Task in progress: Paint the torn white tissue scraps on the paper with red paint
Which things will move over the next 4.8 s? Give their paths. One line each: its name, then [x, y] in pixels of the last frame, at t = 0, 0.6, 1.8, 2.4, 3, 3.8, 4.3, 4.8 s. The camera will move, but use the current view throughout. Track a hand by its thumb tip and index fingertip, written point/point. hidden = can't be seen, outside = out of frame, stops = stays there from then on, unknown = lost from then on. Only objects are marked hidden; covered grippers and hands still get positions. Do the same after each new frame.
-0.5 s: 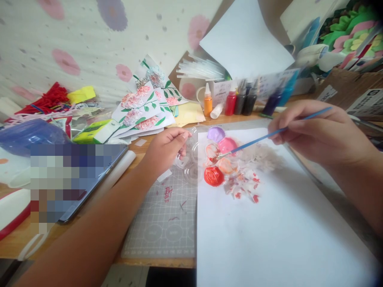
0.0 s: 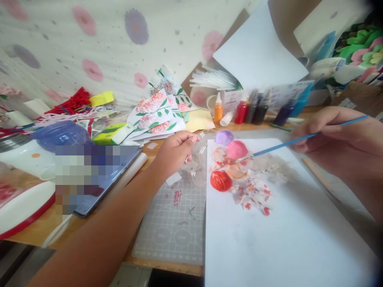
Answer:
blue paintbrush: [294, 142] [308, 128] [290, 141] [297, 146] [295, 146] hidden hidden [310, 136]
right hand: [311, 129]/[314, 133] [330, 110]/[322, 120] [317, 124]/[309, 133] [305, 139]/[298, 146] [308, 140]/[293, 147] unknown

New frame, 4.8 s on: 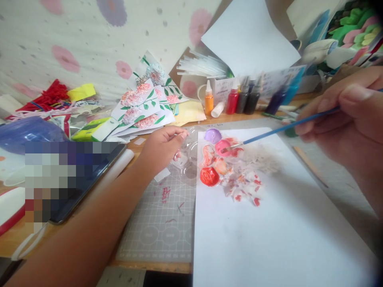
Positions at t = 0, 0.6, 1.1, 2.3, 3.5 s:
blue paintbrush: [300, 122] [295, 142] [270, 153] [290, 117] [274, 138]
clear flower-shaped paint palette: [203, 155] [204, 156] [202, 156] [197, 155] [195, 181]
left hand: [187, 135]/[188, 137] [186, 135]/[188, 138] [187, 135]/[188, 139] [182, 135]/[183, 139] [190, 145]/[193, 148]
right hand: [332, 92]/[326, 112] [296, 131]/[282, 148] [271, 144]/[269, 160] [303, 95]/[312, 108] [305, 116]/[287, 126]

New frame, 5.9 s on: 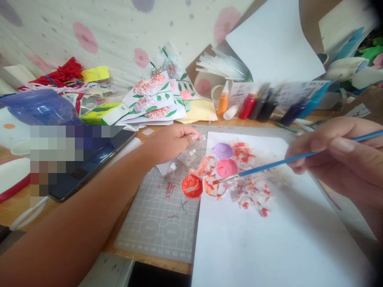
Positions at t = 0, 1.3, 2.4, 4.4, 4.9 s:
blue paintbrush: [297, 157] [293, 165] [305, 166] hidden hidden
right hand: [324, 142]/[314, 148] [314, 152]/[295, 159] [324, 150]/[307, 161] unknown

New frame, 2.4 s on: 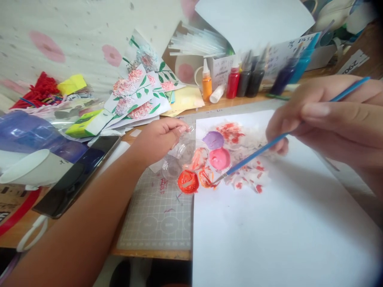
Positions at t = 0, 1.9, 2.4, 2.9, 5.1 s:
blue paintbrush: [286, 134] hidden hidden [264, 153] hidden

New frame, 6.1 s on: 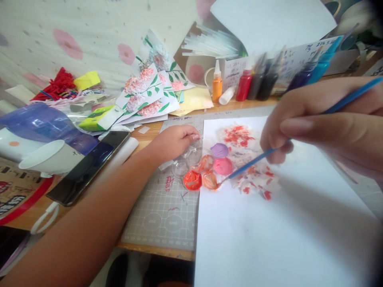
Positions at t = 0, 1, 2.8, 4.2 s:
blue paintbrush: hidden [248, 137] [325, 137] [339, 131]
clear flower-shaped paint palette: [201, 163] [202, 165] [189, 159] [189, 158]
left hand: [198, 136]/[199, 140] [199, 137]/[200, 141] [189, 132]/[188, 136] [190, 133]/[188, 135]

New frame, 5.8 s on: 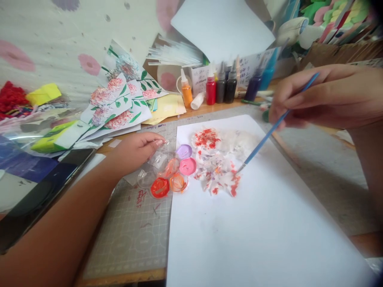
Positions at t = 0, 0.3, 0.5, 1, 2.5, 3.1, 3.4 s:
blue paintbrush: [276, 124] [298, 96] [253, 113] [230, 150] [340, 134] [347, 154] [359, 153]
clear flower-shaped paint palette: [166, 168] [167, 167] [167, 169] [170, 175] [167, 174] [161, 180] [161, 180]
right hand: [284, 105]/[284, 111] [307, 60]/[312, 75] [271, 86]/[268, 99] [240, 139]/[235, 149] outside/[362, 131] outside/[369, 153] outside/[379, 152]

